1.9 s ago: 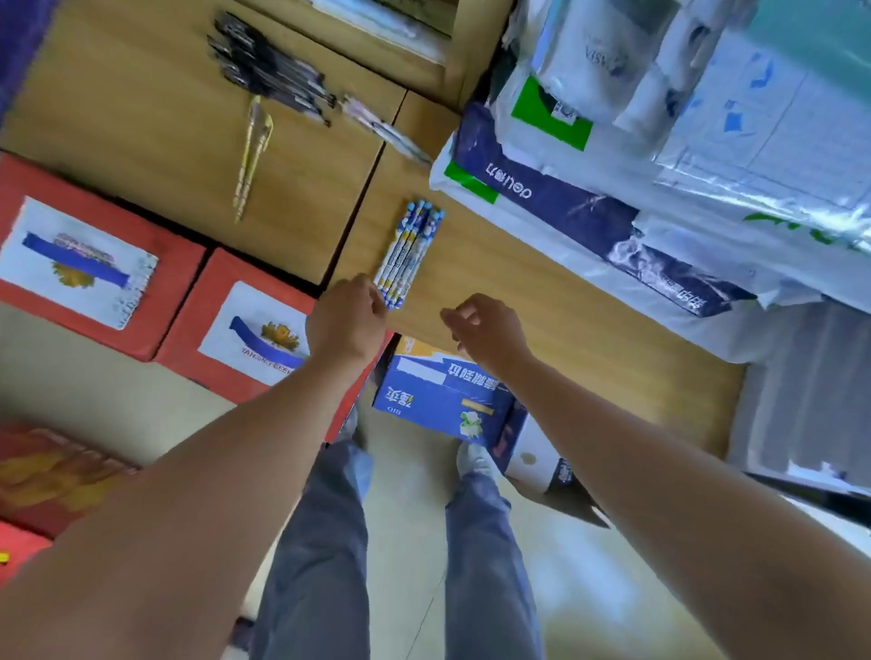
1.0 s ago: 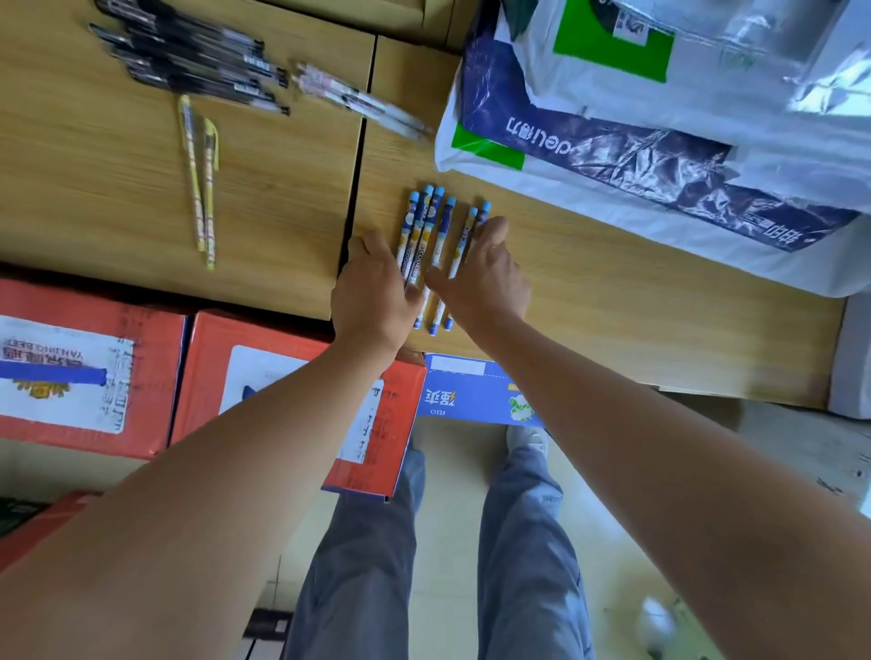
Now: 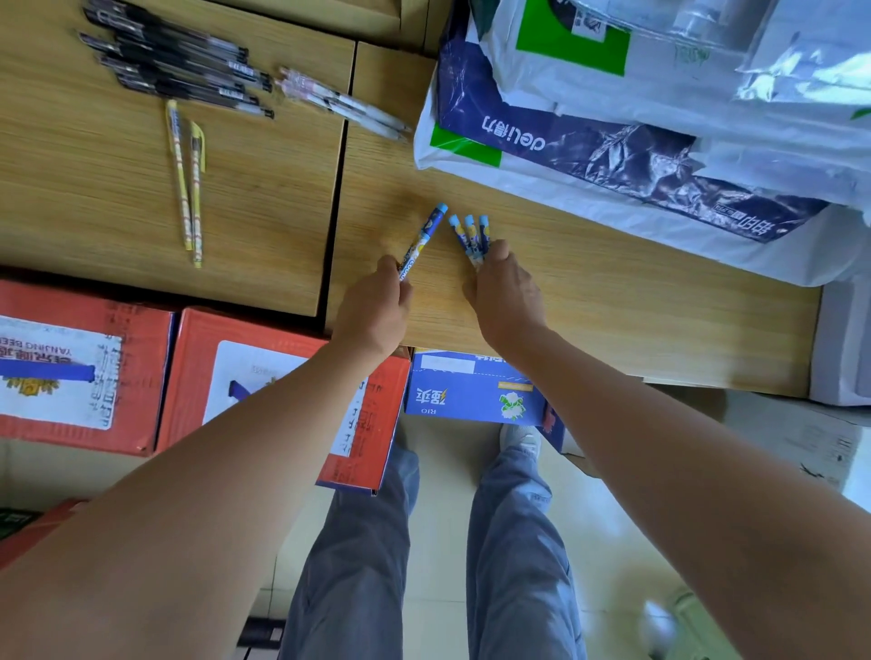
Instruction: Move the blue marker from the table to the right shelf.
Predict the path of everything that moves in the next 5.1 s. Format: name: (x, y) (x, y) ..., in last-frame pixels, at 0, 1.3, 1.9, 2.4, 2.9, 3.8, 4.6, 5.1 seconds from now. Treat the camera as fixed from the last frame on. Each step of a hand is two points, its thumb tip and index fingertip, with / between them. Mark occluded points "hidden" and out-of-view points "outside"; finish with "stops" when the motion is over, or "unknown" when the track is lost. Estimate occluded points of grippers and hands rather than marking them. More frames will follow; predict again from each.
bunch of blue markers: (419, 245) outside outside outside outside outside outside outside
bunch of blue markers: (472, 242) outside outside outside outside outside outside outside
left hand: (405, 271)/(392, 274) outside outside outside outside outside outside outside
right hand: (478, 276)/(490, 263) outside outside outside outside outside outside outside

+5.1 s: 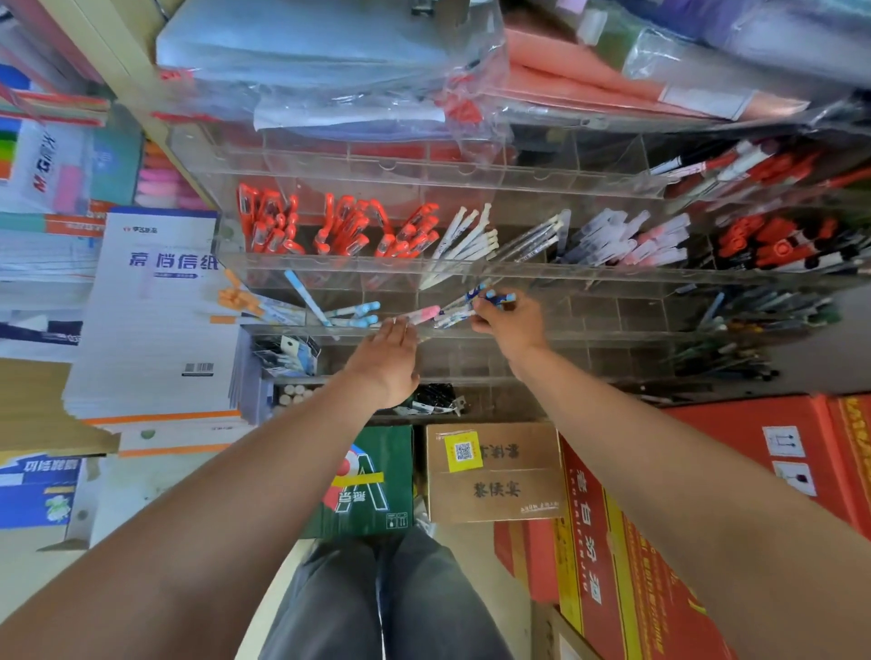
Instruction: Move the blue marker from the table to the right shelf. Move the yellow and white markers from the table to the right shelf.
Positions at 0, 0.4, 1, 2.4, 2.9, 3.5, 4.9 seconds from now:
left hand: (418, 367)/(411, 315) (410, 362)/(416, 323) (125, 412)/(140, 406) outside outside outside outside
right hand: (477, 304)/(481, 299) (480, 307)/(489, 304) (184, 365)/(179, 371) outside outside outside outside

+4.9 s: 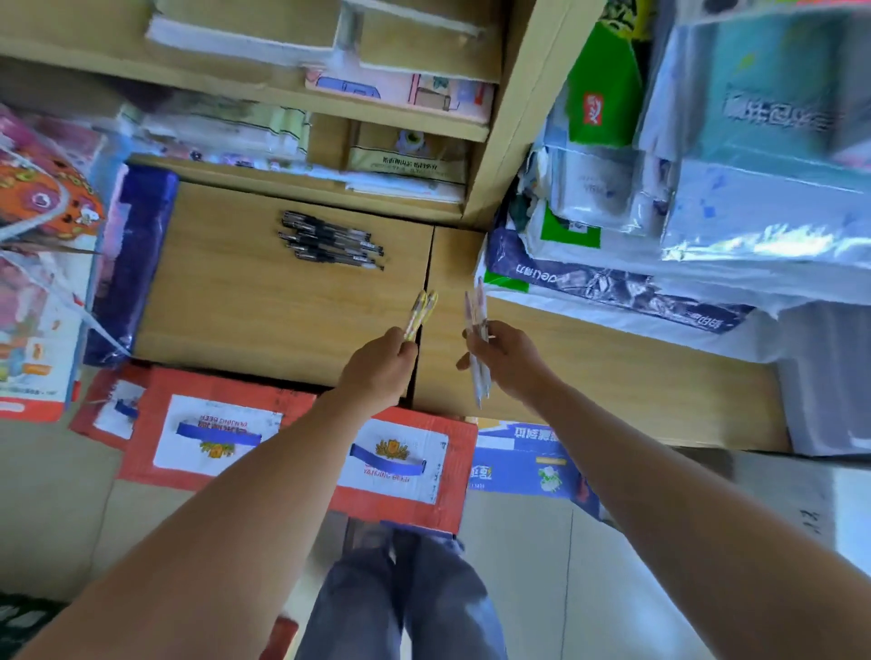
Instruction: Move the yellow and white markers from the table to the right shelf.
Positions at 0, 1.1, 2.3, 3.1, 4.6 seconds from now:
pair of yellow markers: (418, 317) outside outside outside outside
pair of white markers: (478, 343) outside outside outside outside
left hand: (409, 337)/(403, 352) outside outside outside outside
right hand: (466, 335)/(466, 344) outside outside outside outside

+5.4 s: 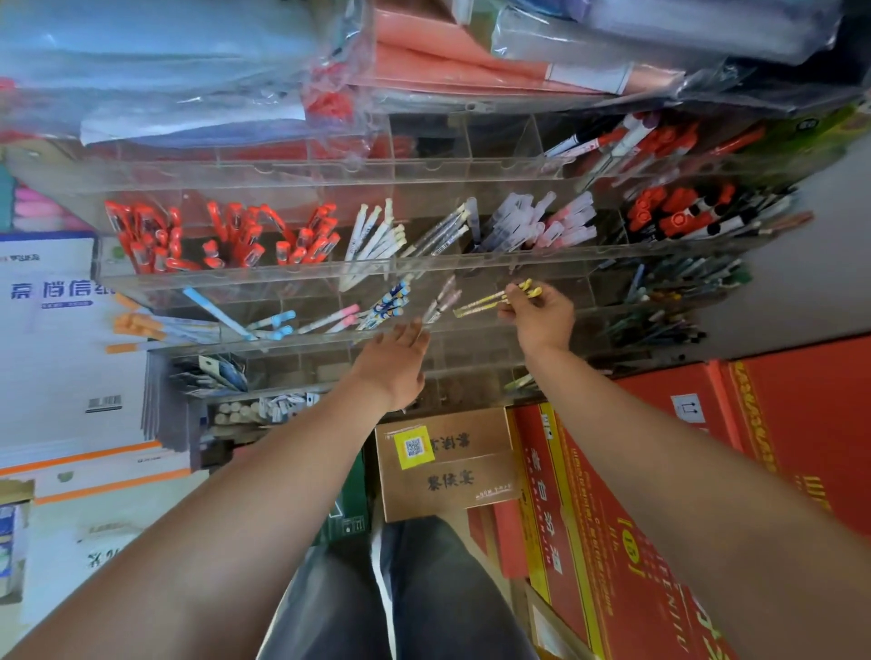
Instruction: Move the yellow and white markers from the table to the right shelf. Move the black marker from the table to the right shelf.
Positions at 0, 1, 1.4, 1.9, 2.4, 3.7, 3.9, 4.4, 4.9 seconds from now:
pair of yellow markers: (498, 299) (484, 316) stops
left hand: (420, 368)/(427, 320) (260, 416)/(268, 414) outside outside outside outside outside outside outside
right hand: (512, 288)/(510, 289) (348, 369)/(335, 368) (29, 544)/(21, 544) outside outside outside outside outside outside

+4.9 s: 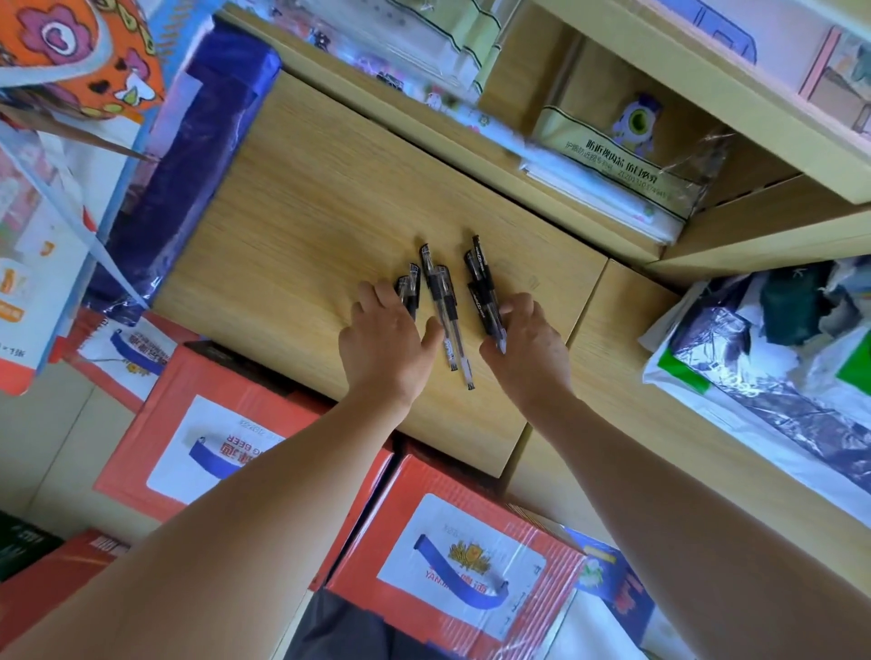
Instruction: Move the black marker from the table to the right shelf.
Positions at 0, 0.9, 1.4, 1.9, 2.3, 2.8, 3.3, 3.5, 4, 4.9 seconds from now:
bunch of black markers: (415, 302) (439, 280) (462, 303) (593, 373) outside outside outside outside outside outside
bunch of black markers: (486, 299) (530, 313) (555, 345) (669, 463) outside outside outside outside outside outside
left hand: (435, 317)/(386, 292) (429, 297)/(413, 285) (465, 317)/(458, 339) (616, 412)/(611, 425) outside outside outside outside outside outside
right hand: (490, 335)/(505, 303) (518, 332)/(512, 348) (545, 370)/(540, 380) (672, 511)/(663, 535) outside outside outside outside outside outside

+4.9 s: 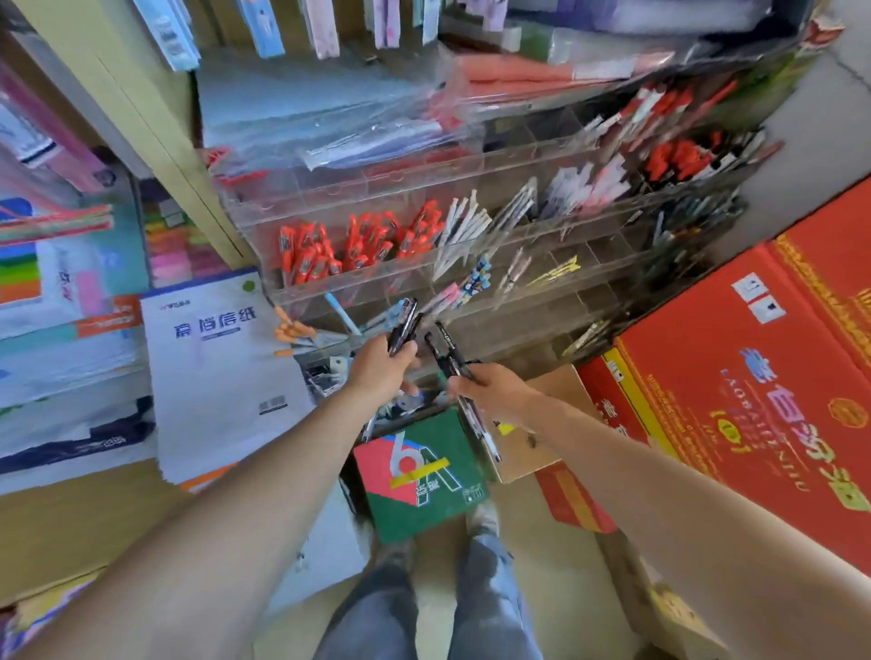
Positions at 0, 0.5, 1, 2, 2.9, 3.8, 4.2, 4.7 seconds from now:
bunch of black markers: (401, 333) (381, 359) (384, 360) (382, 368) (437, 388) (506, 313) (491, 309) (453, 338)
bunch of black markers: (459, 378) (453, 311) (456, 316) (435, 347) stops
left hand: (413, 343)/(411, 348) (389, 363)/(393, 373) (391, 366)/(395, 371) (389, 375)/(390, 373) (458, 390)/(456, 396) (457, 374)/(441, 345) (444, 374)/(430, 359) (425, 382)/(410, 361)
right hand: (449, 374)/(452, 396) (441, 316)/(443, 337) (441, 321)/(445, 339) (434, 342)/(442, 350) (445, 365)/(453, 363) (512, 295)/(526, 299) (501, 287)/(513, 296) (451, 332)/(457, 328)

